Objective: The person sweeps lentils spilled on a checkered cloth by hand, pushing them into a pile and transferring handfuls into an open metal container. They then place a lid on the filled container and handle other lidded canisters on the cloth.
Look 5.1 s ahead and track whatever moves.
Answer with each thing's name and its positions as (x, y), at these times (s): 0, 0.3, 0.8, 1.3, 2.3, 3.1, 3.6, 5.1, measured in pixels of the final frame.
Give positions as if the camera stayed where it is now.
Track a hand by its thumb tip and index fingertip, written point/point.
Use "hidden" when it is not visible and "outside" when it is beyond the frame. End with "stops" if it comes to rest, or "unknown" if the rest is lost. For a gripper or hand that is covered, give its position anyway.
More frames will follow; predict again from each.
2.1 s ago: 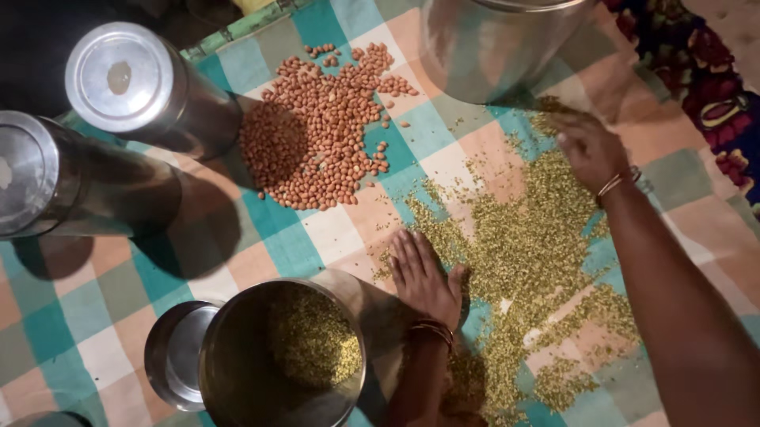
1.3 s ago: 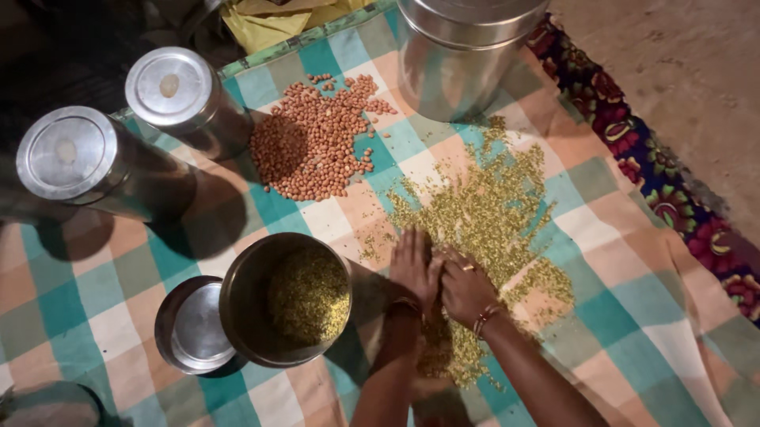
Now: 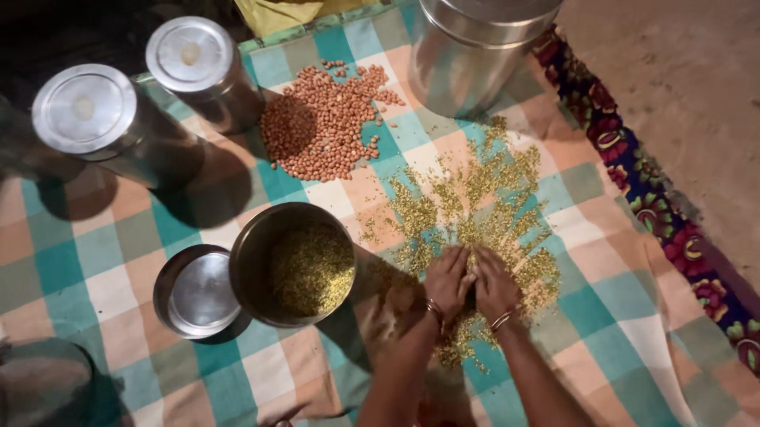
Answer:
green split lentils: (475, 235) (478, 277) (496, 269) (336, 223) (477, 254) (475, 267) (478, 274) (476, 292)
left hand: (472, 273)/(465, 246) (454, 261)/(469, 253) (459, 243)/(487, 244) (286, 195)/(324, 188) (448, 293)/(426, 257) (422, 229)/(383, 203) (443, 219)/(418, 188) (478, 267)/(459, 229)
right hand: (481, 268)/(476, 249) (495, 271)/(487, 263) (525, 254)/(503, 240) (350, 194)/(335, 186) (406, 337)/(408, 307) (495, 222)/(528, 195) (473, 157)/(487, 139) (486, 253)/(506, 227)

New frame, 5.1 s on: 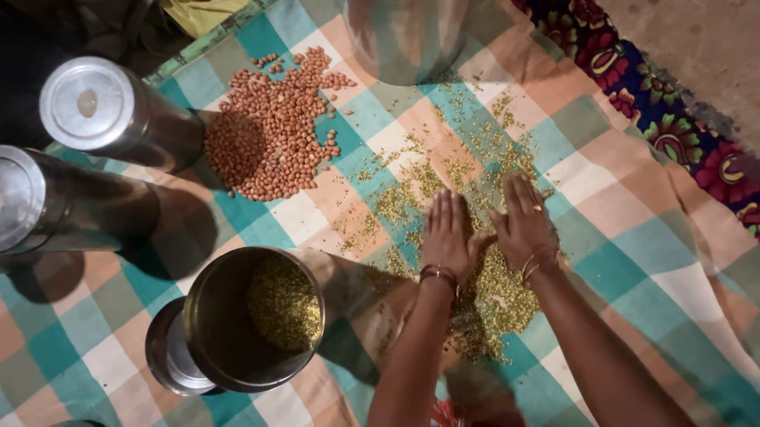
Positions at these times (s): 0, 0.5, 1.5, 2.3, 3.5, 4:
green split lentils: (489, 255) (483, 233) (428, 251) (471, 232) (486, 242) (488, 243)
left hand: (485, 229)/(455, 192) (488, 268)/(481, 235) (358, 240)/(410, 228) (279, 246)/(276, 221) (445, 296)/(423, 264) (424, 270)/(414, 265)
right hand: (491, 211)/(508, 176) (495, 252)/(488, 231) (446, 230)/(420, 224) (387, 251)/(384, 227) (499, 295)/(554, 257) (646, 212)/(694, 192)

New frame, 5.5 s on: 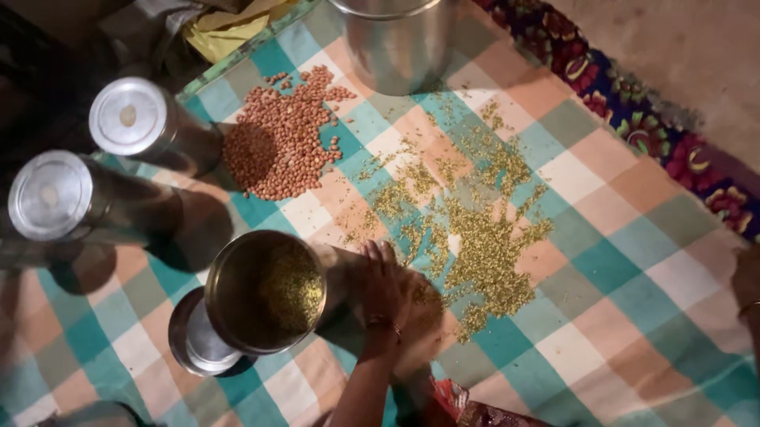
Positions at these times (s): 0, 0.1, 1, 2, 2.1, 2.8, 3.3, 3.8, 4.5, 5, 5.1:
green split lentils: (481, 237) (481, 237) (499, 223) (490, 225) (491, 229) (487, 224) (487, 240) (487, 218) (473, 218) (438, 208) (438, 208)
open steel container: (271, 292) (271, 292) (271, 292) (250, 290) (249, 292) (241, 302) (245, 303) (258, 298) (258, 304) (264, 307) (265, 305)
left hand: (416, 272)/(382, 242) (422, 271)/(388, 243) (382, 273)/(409, 224) (215, 250)/(213, 234) (213, 253)/(212, 238) (201, 274)/(216, 251) (195, 286)/(218, 256) (262, 245)/(271, 237) (262, 252)/(269, 244) (273, 264)/(272, 253) (276, 261)/(277, 252)

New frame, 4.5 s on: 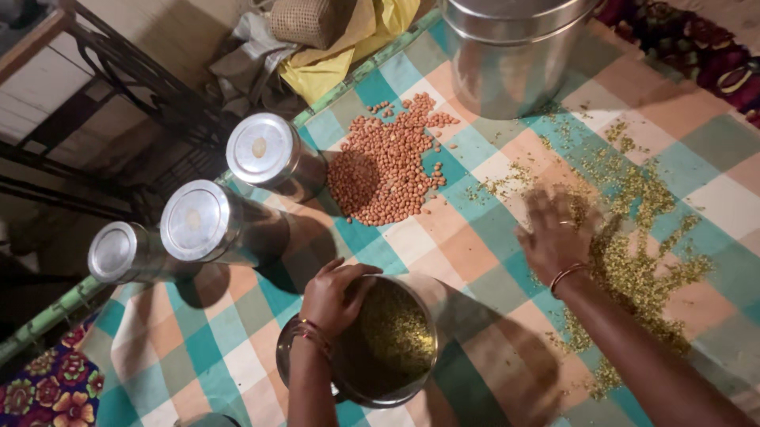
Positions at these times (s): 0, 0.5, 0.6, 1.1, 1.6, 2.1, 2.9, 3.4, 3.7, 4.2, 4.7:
green split lentils: (623, 255) (600, 246) (600, 246) (600, 246) (600, 246) (600, 246) (600, 246) (600, 246) (588, 244) (610, 246) (618, 248)
open steel container: (380, 338) (385, 350) (385, 348) (391, 337) (398, 333) (398, 337) (401, 333) (403, 337) (401, 335) (404, 325) (403, 321)
left hand: (371, 280)/(377, 272) (385, 295)/(382, 283) (388, 292)/(386, 281) (396, 277)/(392, 272) (404, 273)/(397, 271) (403, 276)/(396, 274) (407, 271)/(400, 269) (406, 274)/(400, 272) (403, 272)/(398, 271) (410, 265)/(399, 264) (409, 260)/(395, 261)
right hand: (514, 229)/(529, 192) (385, 271)/(367, 248) (388, 273)/(373, 247) (441, 281)/(430, 245) (455, 260)/(458, 218) (425, 245)/(422, 243) (500, 228)/(497, 229) (433, 235)/(452, 195) (462, 202)/(487, 167) (510, 264)/(521, 223) (580, 227)/(605, 192)

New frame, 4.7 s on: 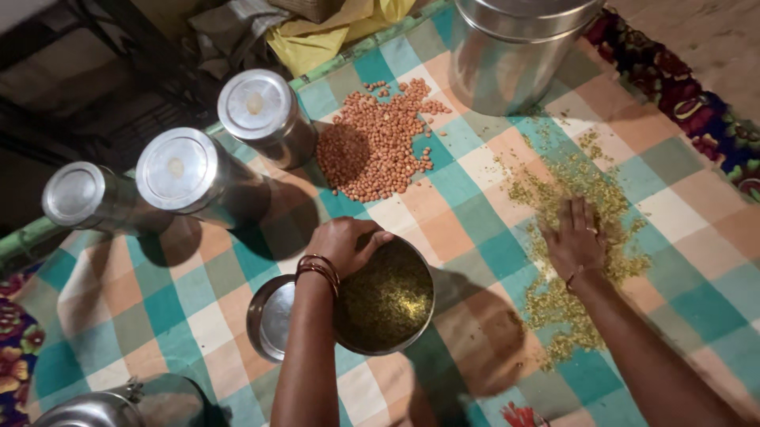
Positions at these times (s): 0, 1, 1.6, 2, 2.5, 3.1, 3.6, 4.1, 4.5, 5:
green split lentils: (576, 243) (585, 249) (589, 234) (587, 235) (586, 242) (590, 234) (589, 232) (591, 230) stops
open steel container: (378, 294) (372, 286) (368, 285) (366, 286) (364, 288) (363, 286) (360, 286) (361, 285) (357, 288) (358, 297)
left hand: (390, 236)/(374, 238) (385, 232)/(364, 235) (381, 230)/(362, 234) (378, 232)/(364, 232) (376, 232)/(359, 234) (375, 232)/(361, 234) (373, 232)/(358, 234) (374, 231)/(359, 233) (370, 233)/(356, 235) (365, 241)/(365, 232)
right hand: (542, 226)/(566, 198) (471, 412)/(464, 392) (559, 336)/(554, 296) (543, 354)/(523, 314) (506, 363)/(502, 330) (560, 383)/(546, 338) (505, 355)/(511, 320) (569, 357)/(562, 313) (529, 331)/(530, 287) (491, 285)/(501, 243)

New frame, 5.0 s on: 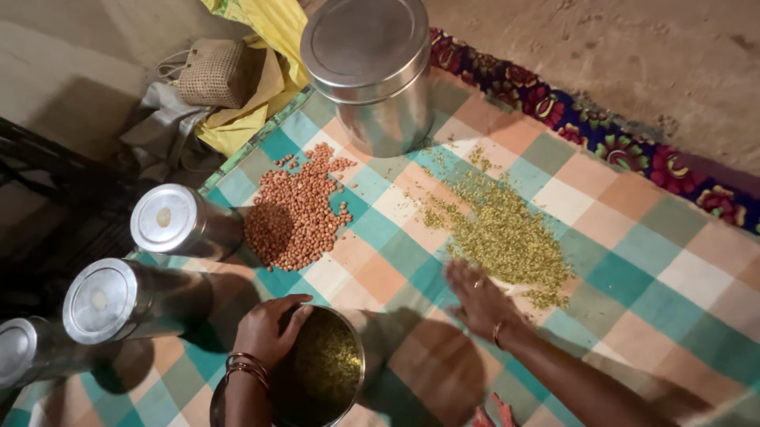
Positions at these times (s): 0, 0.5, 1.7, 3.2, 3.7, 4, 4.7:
green split lentils: (501, 231) (506, 237) (500, 229) (515, 253) (471, 233) (343, 297) (497, 249)
left hand: (306, 308)/(306, 299) (308, 319)/(310, 309) (360, 353)/(349, 308) (487, 229)/(508, 213) (430, 211)/(458, 199) (290, 289)/(315, 261) (306, 320)/(283, 289)
right hand: (451, 307)/(446, 265) (384, 275)/(388, 239) (523, 241)/(557, 211) (523, 233)/(513, 228) (482, 210)/(465, 205) (349, 262)/(332, 262) (339, 307)/(328, 290)

